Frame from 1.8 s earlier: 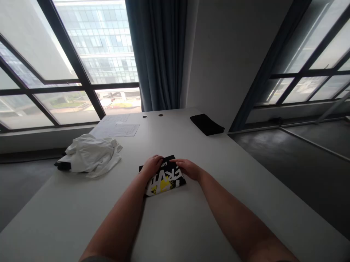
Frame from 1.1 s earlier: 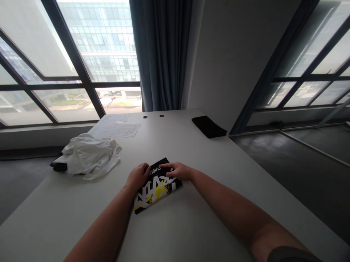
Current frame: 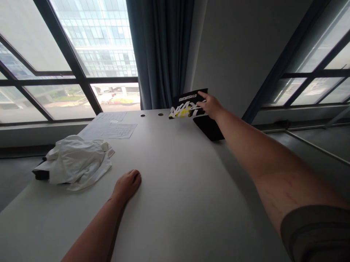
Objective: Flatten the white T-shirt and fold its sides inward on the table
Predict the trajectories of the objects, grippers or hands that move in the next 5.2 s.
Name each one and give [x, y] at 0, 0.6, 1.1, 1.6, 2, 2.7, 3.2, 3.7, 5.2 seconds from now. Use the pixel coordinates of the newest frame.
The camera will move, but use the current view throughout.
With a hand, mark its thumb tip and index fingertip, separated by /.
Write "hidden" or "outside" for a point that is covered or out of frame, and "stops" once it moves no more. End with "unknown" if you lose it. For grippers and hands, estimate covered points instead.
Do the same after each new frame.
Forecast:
folded black T-shirt with white and yellow print: [189, 106] [212, 128] stops
white T-shirt: [78, 162] [78, 162] [78, 162] [78, 162] [78, 160] [80, 172] [86, 168] [87, 168] [114, 174]
left hand: [139, 176]/[139, 179] [139, 175]/[139, 178] [139, 175]/[139, 178] [110, 173]/[110, 167] [91, 178]/[91, 175] [130, 185]/[132, 183] [109, 183]/[109, 174] [126, 183]/[128, 179] [97, 180]/[97, 175]
right hand: [192, 104]/[194, 95] [217, 138]/[220, 135] [208, 147]/[214, 141] [200, 167]/[198, 160] [199, 172]/[196, 166] [198, 176]/[196, 168] [198, 176]/[196, 169] [193, 180]/[189, 173] [169, 200]/[161, 193]

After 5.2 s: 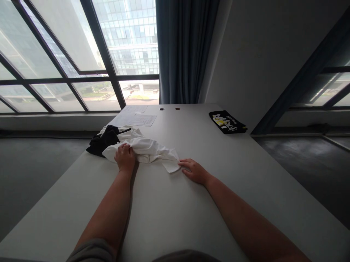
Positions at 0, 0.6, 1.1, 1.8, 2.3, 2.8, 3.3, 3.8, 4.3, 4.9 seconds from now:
white T-shirt: [142, 148] [161, 156] [160, 159] [176, 156] [176, 155] [177, 154] stops
crumpled black garment: [103, 141] [103, 141] [103, 141] [111, 143] [111, 143] [113, 133] [110, 141] stops
left hand: [132, 149]/[132, 146] [178, 173]/[179, 174] [130, 151]/[128, 146] [127, 149]/[124, 146] [140, 151]/[138, 147] [112, 122]/[107, 120] [125, 145]/[121, 140] [155, 152]/[152, 143] [135, 145]/[129, 139] [142, 144]/[140, 140]
right hand: [184, 170]/[178, 165] [194, 159]/[188, 155] [190, 169]/[185, 160] [220, 162]/[220, 161] [215, 158]/[211, 152] [207, 160]/[203, 155] [206, 161]/[202, 154] [193, 164]/[189, 157] [196, 166]/[192, 158] [196, 166]/[192, 158]

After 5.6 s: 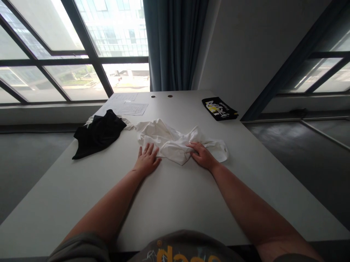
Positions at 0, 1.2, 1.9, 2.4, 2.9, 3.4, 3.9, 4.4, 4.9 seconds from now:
white T-shirt: [174, 144] [175, 150] [177, 153] [178, 154] [178, 154] [178, 153] [177, 147] stops
left hand: [159, 159]/[158, 149] [162, 154]/[164, 157] [168, 161]/[170, 161] [168, 160]/[169, 161] [168, 160]/[169, 157] [171, 165]/[171, 151] [166, 157]/[167, 148] [162, 152]/[163, 152] [157, 162]/[158, 162]
right hand: [192, 153]/[186, 146] [192, 149]/[187, 147] [190, 151]/[188, 151] [192, 150]/[192, 153] [192, 150]/[193, 153] [191, 147]/[191, 150] [194, 142]/[192, 141] [198, 143]/[198, 143] [207, 154]/[205, 155]

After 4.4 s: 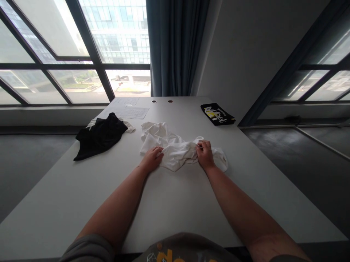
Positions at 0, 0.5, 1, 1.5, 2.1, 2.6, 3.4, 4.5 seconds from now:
white T-shirt: [176, 150] [175, 149] [179, 161] [178, 163] [181, 159] [181, 162] [182, 162] [177, 161]
left hand: [162, 154]/[163, 154] [157, 164]/[158, 163] [160, 179]/[162, 179] [158, 169]/[162, 162] [159, 170]/[160, 172] [159, 171]/[154, 178] [162, 174]/[166, 163] [144, 157]/[143, 149]
right hand: [197, 146]/[197, 146] [205, 156]/[203, 157] [200, 181]/[195, 181] [205, 164]/[203, 158] [221, 153]/[228, 144] [227, 154]/[224, 152] [183, 171]/[179, 165] [173, 162]/[163, 158]

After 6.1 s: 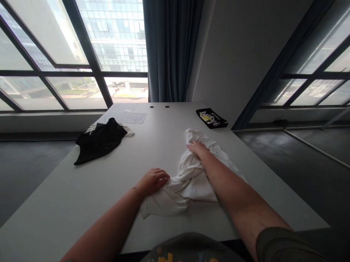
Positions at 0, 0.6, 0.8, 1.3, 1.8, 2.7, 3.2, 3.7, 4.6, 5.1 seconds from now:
white T-shirt: [191, 178] [182, 184] [183, 185] [186, 185] [186, 187] [181, 186] [181, 184] [178, 174] [177, 175] [179, 169]
left hand: [167, 179]/[170, 180] [141, 159]/[140, 155] [141, 160]/[141, 160] [137, 155]/[138, 157] [130, 157]/[129, 161] [152, 161]/[152, 157] [156, 153]/[154, 150] [148, 149]/[147, 146] [150, 150]/[151, 148] [157, 141]/[156, 138]

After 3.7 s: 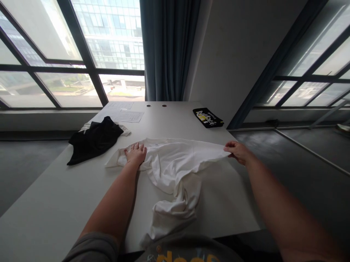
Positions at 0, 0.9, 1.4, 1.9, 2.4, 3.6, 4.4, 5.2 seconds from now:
white T-shirt: [175, 173] [173, 174] [176, 168] [175, 165] stops
left hand: [144, 148]/[144, 145] [147, 149]/[148, 147] [154, 141]/[152, 137] [142, 142]/[139, 134] [125, 144]/[125, 143] [124, 158]/[122, 146] [107, 151]/[101, 150] [119, 150]/[121, 143]
right hand: [221, 148]/[225, 147] [171, 142]/[170, 139] [178, 137]/[178, 133] [185, 136]/[183, 134] [190, 148]/[187, 144] [195, 152]/[192, 145] stops

